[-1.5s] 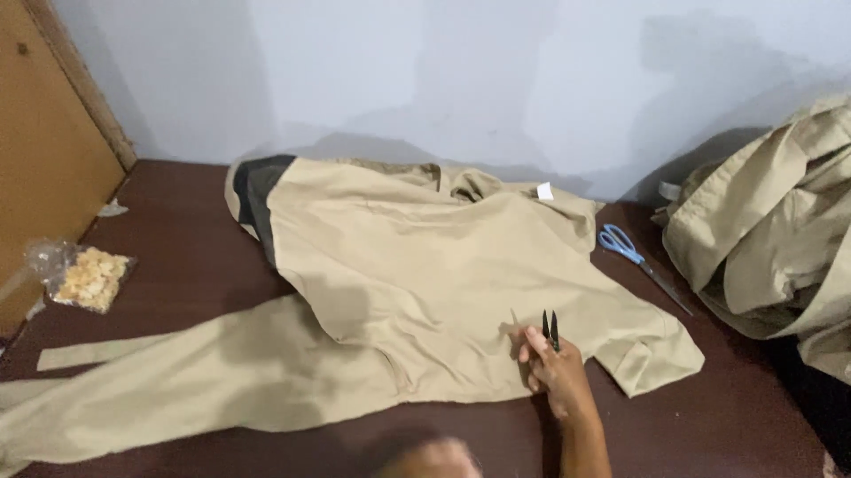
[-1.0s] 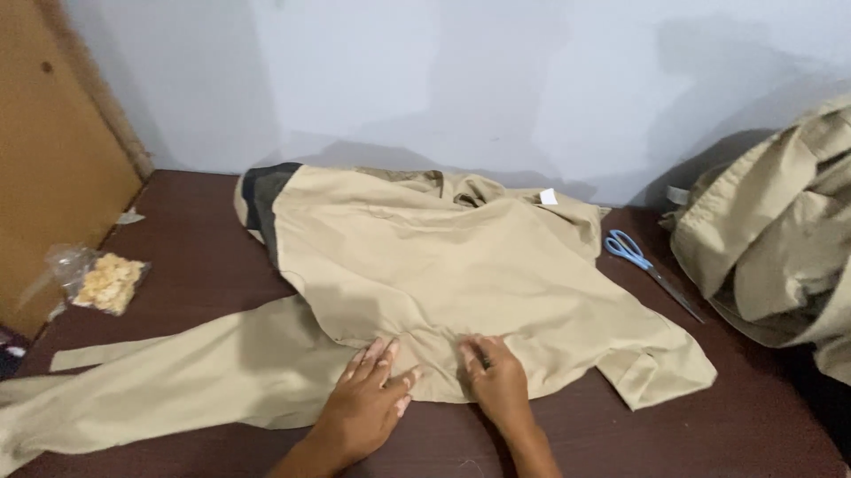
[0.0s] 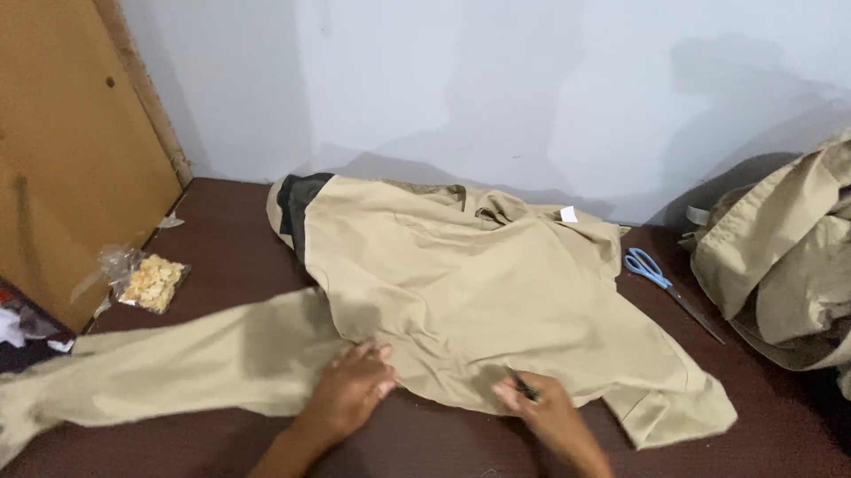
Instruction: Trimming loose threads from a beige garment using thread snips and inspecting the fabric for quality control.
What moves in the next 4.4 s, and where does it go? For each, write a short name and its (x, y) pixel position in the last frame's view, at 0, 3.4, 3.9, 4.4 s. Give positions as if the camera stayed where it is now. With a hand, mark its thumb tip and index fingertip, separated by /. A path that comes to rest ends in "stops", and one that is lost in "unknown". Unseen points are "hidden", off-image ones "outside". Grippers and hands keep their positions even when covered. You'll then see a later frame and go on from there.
beige shirt with dark mesh lining: (452, 308) (510, 172) (433, 315) (433, 315)
black thread snips: (525, 388) hidden hidden (570, 383)
left hand: (389, 385)/(395, 378) outside (185, 420)/(185, 404) (158, 326)/(178, 293)

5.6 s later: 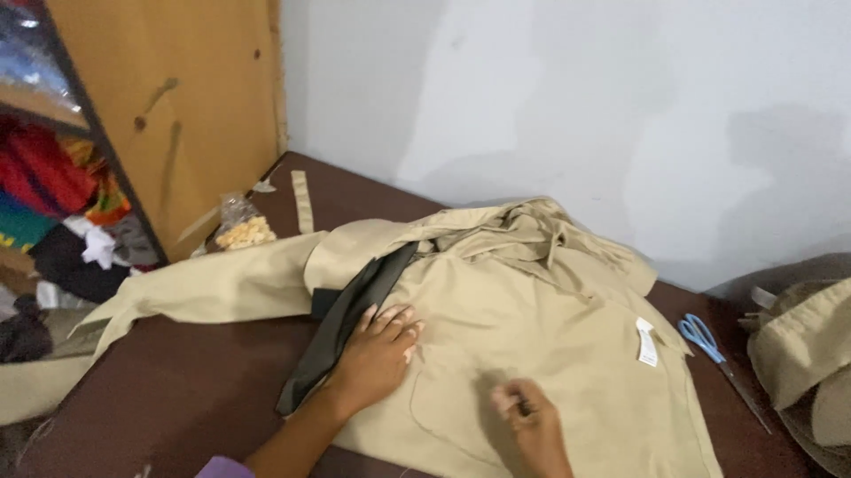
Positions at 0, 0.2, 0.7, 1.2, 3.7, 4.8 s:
beige shirt with dark mesh lining: (492, 335) (492, 335) (492, 335) (492, 335) (437, 342) (495, 353)
black thread snips: (521, 402) (450, 426) outside (507, 467) outside outside
right hand: (499, 396)/(498, 399) (432, 428)/(432, 418) outside/(479, 450) (494, 437)/(486, 423) outside outside

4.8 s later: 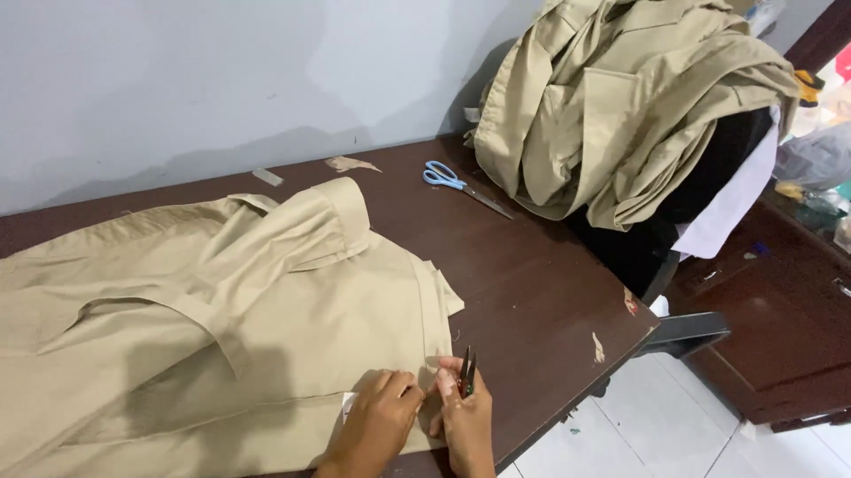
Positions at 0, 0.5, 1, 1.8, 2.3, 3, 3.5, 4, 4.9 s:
beige shirt with dark mesh lining: (213, 345) (216, 339) (204, 345) (193, 352) (187, 358) (188, 358) (188, 358) (147, 388) (121, 382)
black thread snips: (468, 374) (461, 372) (464, 388) (478, 406) (477, 386) (438, 397) (424, 442) (431, 378) (221, 350)
left hand: (407, 402)/(410, 406) (414, 398)/(405, 405) (409, 389)/(401, 393) (401, 384)/(403, 376) (431, 417)/(428, 375) (408, 394)/(407, 384) (374, 358)/(387, 343) (353, 394)/(370, 372) (58, 425)/(62, 420)
right hand: (444, 371)/(437, 365) (437, 372)/(427, 369) (470, 389)/(454, 370) (459, 407)/(466, 406) (445, 393)/(448, 371) (428, 390)/(423, 379) (407, 447)/(414, 423) (411, 386)/(394, 379) (198, 351)/(201, 372)

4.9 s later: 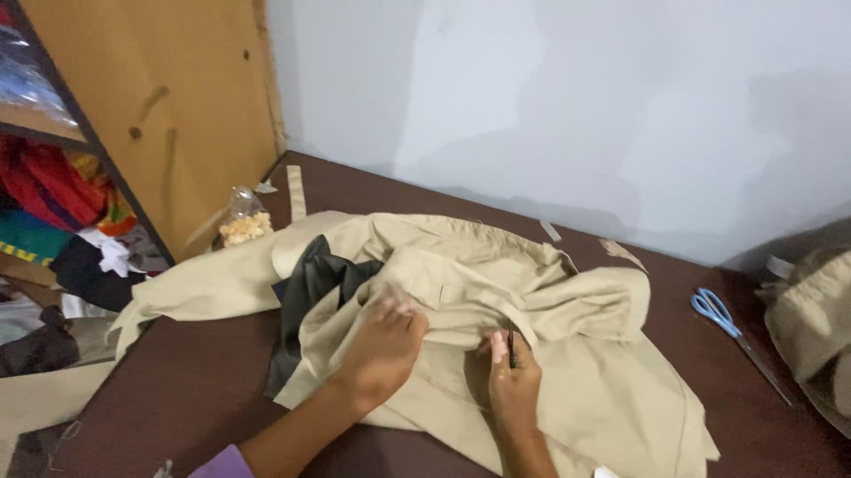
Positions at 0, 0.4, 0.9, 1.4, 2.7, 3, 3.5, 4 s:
beige shirt with dark mesh lining: (465, 332) (460, 319) (479, 328) (465, 330) (460, 331) (457, 334) (442, 326) (444, 321)
black thread snips: (512, 349) (486, 361) (519, 347) (463, 355) (463, 372) (471, 386) (472, 374) (468, 373)
left hand: (411, 331)/(414, 330) (351, 225)/(352, 219) (440, 341)/(447, 321) (390, 389)/(392, 385) (417, 368)/(422, 335) (430, 386)/(429, 376) (409, 391)/(415, 382) (411, 390)/(418, 380)
right hand: (499, 340)/(488, 354) (474, 350)/(467, 339) (501, 342)/(488, 341) (456, 363)/(458, 341) (453, 373)/(455, 381) (450, 379)/(467, 417) (452, 371)/(458, 406) (451, 370)/(451, 393)

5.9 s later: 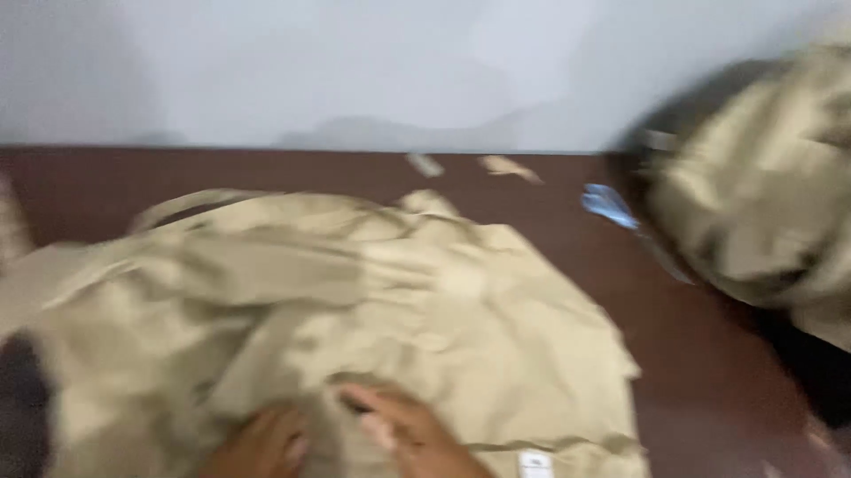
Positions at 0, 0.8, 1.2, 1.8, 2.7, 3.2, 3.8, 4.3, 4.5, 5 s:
beige shirt with dark mesh lining: (326, 339) (321, 349) (318, 347) (321, 347) (317, 354) (317, 349) stops
black thread snips: (356, 404) (327, 437) (328, 433) (330, 427) (354, 433) (346, 433) (353, 419) (346, 429) (343, 431) (351, 417)
left hand: (304, 443)/(307, 419) (279, 424)/(290, 417) (283, 422)/(291, 415) (282, 427)/(290, 424) (285, 441)/(286, 436) (282, 440)/(285, 435) (294, 444)/(294, 437) (288, 439)/(287, 429) (291, 436)/(288, 430) (296, 432)/(292, 428)
right hand: (361, 420)/(337, 392) (341, 438)/(327, 427) (348, 437)/(325, 418) (353, 430)/(328, 415) (347, 442)/(330, 414) (337, 438)/(320, 420) (347, 432)/(331, 410) (346, 435)/(328, 413) (347, 433)/(324, 417) (346, 427)/(329, 408)

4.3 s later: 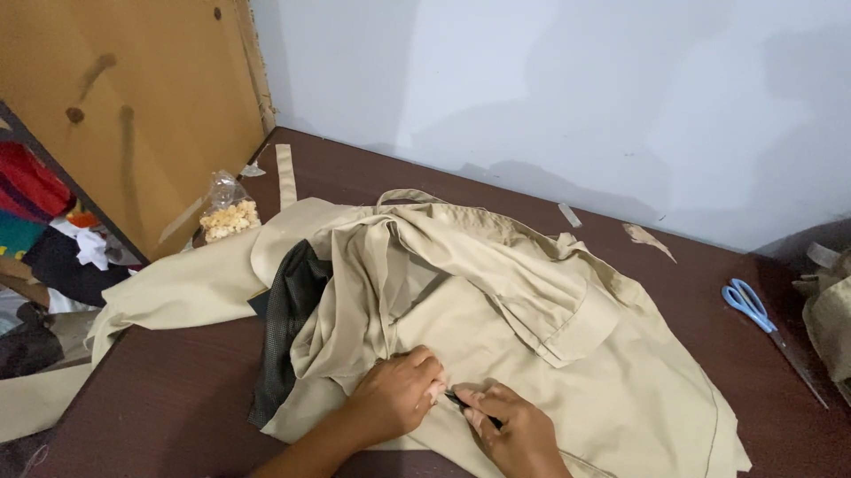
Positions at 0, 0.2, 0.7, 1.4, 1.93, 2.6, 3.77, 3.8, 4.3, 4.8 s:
black thread snips: (469, 408) (468, 408) (483, 395) (483, 395) (484, 396) (480, 397) (500, 363) (501, 363) (496, 366) (520, 369)
left hand: (433, 391)/(433, 384) (436, 389)/(432, 385) (439, 389)/(434, 386) (427, 390)/(428, 393) (422, 371)/(435, 367) (423, 380)/(421, 380) (463, 422)/(470, 418) (461, 412)/(470, 408) (470, 407)/(462, 402) (455, 455)/outside
right hand: (469, 412)/(458, 389) (470, 411)/(456, 390) (478, 401)/(466, 382) (477, 406)/(467, 380) (480, 406)/(465, 380) (472, 408)/(465, 379) (510, 375)/(497, 355) (510, 376)/(498, 355) (500, 380)/(492, 358) (523, 383)/(512, 358)

